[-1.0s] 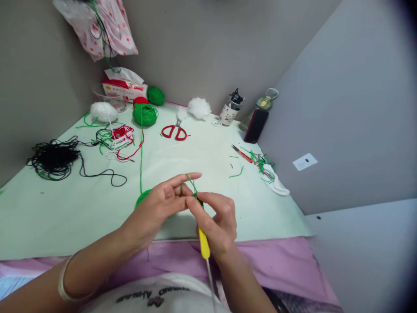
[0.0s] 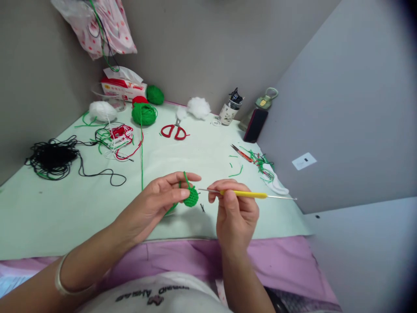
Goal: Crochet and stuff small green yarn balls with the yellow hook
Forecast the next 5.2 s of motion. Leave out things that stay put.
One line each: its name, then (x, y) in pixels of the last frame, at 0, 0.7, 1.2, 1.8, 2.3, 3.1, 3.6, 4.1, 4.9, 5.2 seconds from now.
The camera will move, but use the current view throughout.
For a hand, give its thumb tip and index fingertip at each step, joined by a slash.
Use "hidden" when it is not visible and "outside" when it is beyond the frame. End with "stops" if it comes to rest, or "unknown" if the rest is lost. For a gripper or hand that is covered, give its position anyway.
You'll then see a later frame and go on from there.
yellow-handled crochet hook: (246, 194) (248, 195) (248, 197) (242, 210) (246, 195) (238, 198) (236, 193) (243, 191) (242, 187) (244, 194)
small green crochet piece: (192, 197) (193, 198) (193, 198) (202, 200) (195, 199) (197, 199) (197, 199) (195, 196) (196, 200) (195, 200)
left hand: (191, 187)/(198, 176) (195, 189)/(195, 186) (194, 190)/(194, 188) (204, 194)/(203, 166) (197, 193)/(200, 168) (202, 194)/(204, 172) (206, 195)/(199, 165) (201, 189)/(202, 171) (198, 199)/(205, 176) (197, 199)/(205, 180)
right hand: (230, 188)/(220, 190) (226, 190)/(216, 190) (225, 190)/(215, 191) (217, 197)/(208, 193) (226, 192)/(215, 194) (213, 193)/(206, 191) (216, 191)/(208, 191) (224, 187)/(214, 189) (228, 187)/(217, 191) (224, 193)/(212, 195)

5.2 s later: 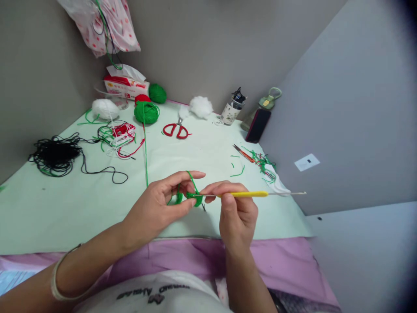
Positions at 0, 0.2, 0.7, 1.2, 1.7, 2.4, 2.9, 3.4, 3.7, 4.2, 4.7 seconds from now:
yellow-handled crochet hook: (246, 194) (245, 214) (213, 241) (240, 199) (234, 190) (243, 187) (239, 220) (221, 231) (244, 194) (236, 186) (246, 200)
left hand: (198, 198)/(206, 180) (195, 195)/(202, 185) (203, 194)/(203, 171) (204, 195)/(206, 174) (204, 201)/(210, 176) (198, 201)/(208, 177) (199, 190)/(205, 176) (202, 189)/(203, 170) (199, 189)/(205, 180) (203, 202)/(208, 180) (199, 200)/(207, 180)
right hand: (224, 192)/(213, 194) (216, 204)/(204, 200) (198, 204)/(189, 199) (218, 193)/(211, 192) (221, 190)/(211, 192) (231, 185)/(218, 191) (215, 202)/(205, 196) (201, 203)/(193, 195) (227, 189)/(216, 191) (226, 183)/(215, 190) (222, 195)/(210, 200)

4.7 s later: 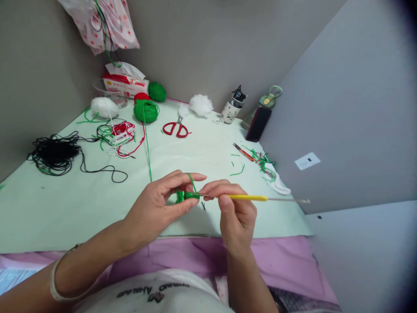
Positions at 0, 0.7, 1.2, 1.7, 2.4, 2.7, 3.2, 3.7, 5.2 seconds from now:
yellow-handled crochet hook: (246, 197) (248, 196) (242, 188) (241, 197) (246, 190) (246, 201) (207, 238) (237, 195) (245, 191)
small green crochet piece: (192, 197) (194, 196) (192, 199) (202, 201) (194, 199) (192, 196) (198, 197) (197, 199) (193, 201)
right hand: (222, 193)/(209, 198) (229, 191)/(216, 192) (226, 185)/(216, 189) (218, 191)/(208, 190) (226, 191)/(212, 195) (219, 197)/(206, 199) (197, 202)/(184, 200) (216, 189)/(206, 190) (228, 188)/(216, 191)

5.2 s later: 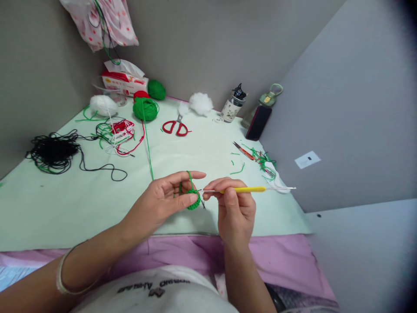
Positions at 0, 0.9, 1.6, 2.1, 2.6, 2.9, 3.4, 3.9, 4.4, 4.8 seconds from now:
yellow-handled crochet hook: (246, 190) (237, 196) (238, 193) (237, 188) (246, 201) (209, 241) (239, 198) (236, 196) (238, 186) (247, 196)
left hand: (202, 195)/(207, 174) (205, 197)/(203, 172) (198, 189)/(208, 181) (205, 205)/(210, 181) (198, 198)/(204, 178) (200, 191)/(200, 167) (203, 193)/(204, 172) (201, 192)/(204, 174) (203, 202)/(210, 177) (200, 199)/(205, 179)
right hand: (228, 187)/(217, 190) (214, 193)/(204, 193) (218, 189)/(209, 189) (224, 186)/(213, 192) (222, 195)/(209, 196) (198, 205)/(188, 199) (214, 191)/(205, 189) (216, 189)/(207, 188) (226, 185)/(217, 192) (223, 194)/(210, 197)

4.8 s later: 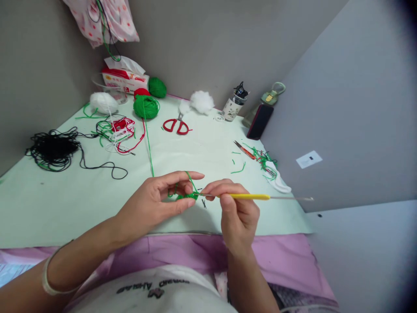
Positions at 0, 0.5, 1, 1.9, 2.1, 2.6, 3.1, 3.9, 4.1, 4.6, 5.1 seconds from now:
yellow-handled crochet hook: (248, 197) (207, 237) (237, 196) (237, 185) (239, 184) (247, 213) (238, 238) (241, 228) (220, 250) (206, 235) (247, 195)
small green crochet piece: (192, 197) (198, 195) (196, 200) (198, 202) (196, 203) (189, 195) (188, 191) (188, 191) (186, 189) (192, 189) (194, 200)
left hand: (199, 198)/(205, 178) (201, 192)/(202, 171) (201, 195)/(205, 177) (201, 201)/(209, 176) (202, 203)/(208, 180) (195, 198)/(205, 179) (193, 195)/(201, 175) (195, 192)/(201, 173) (192, 191)/(198, 176) (196, 190)/(198, 168) (198, 192)/(204, 170)
right hand: (223, 193)/(209, 197) (197, 202)/(186, 197) (216, 190)/(206, 189) (222, 184)/(213, 187) (226, 183)/(215, 188) (216, 204)/(204, 202) (210, 211)/(198, 206) (214, 209)/(200, 204) (202, 209)/(190, 205) (197, 201)/(187, 195) (229, 191)/(217, 195)

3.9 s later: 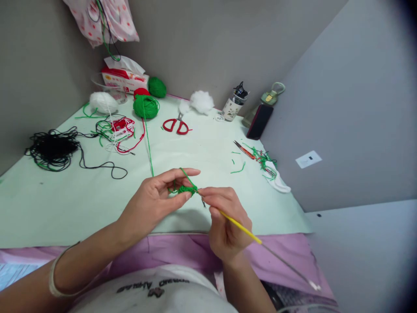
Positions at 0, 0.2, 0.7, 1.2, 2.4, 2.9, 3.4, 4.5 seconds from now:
yellow-handled crochet hook: (240, 227) (220, 248) (205, 233) (246, 194) (243, 201) (239, 211) (246, 199) (245, 215)
small green crochet piece: (188, 190) (186, 188) (191, 188) (193, 199) (198, 198) (200, 199) (195, 200) (199, 198)
left hand: (194, 191)/(200, 173) (192, 190)/(198, 175) (195, 189)/(198, 167) (197, 191)/(203, 169) (203, 191)/(208, 170) (203, 190)/(208, 171) (200, 192)/(206, 168) (203, 193)/(203, 170)
right hand: (213, 208)/(200, 203) (202, 208)/(190, 204) (197, 200)/(187, 194) (229, 190)/(216, 194) (219, 191)/(210, 188) (213, 196)/(205, 190) (223, 191)/(215, 189) (221, 199)/(210, 194)

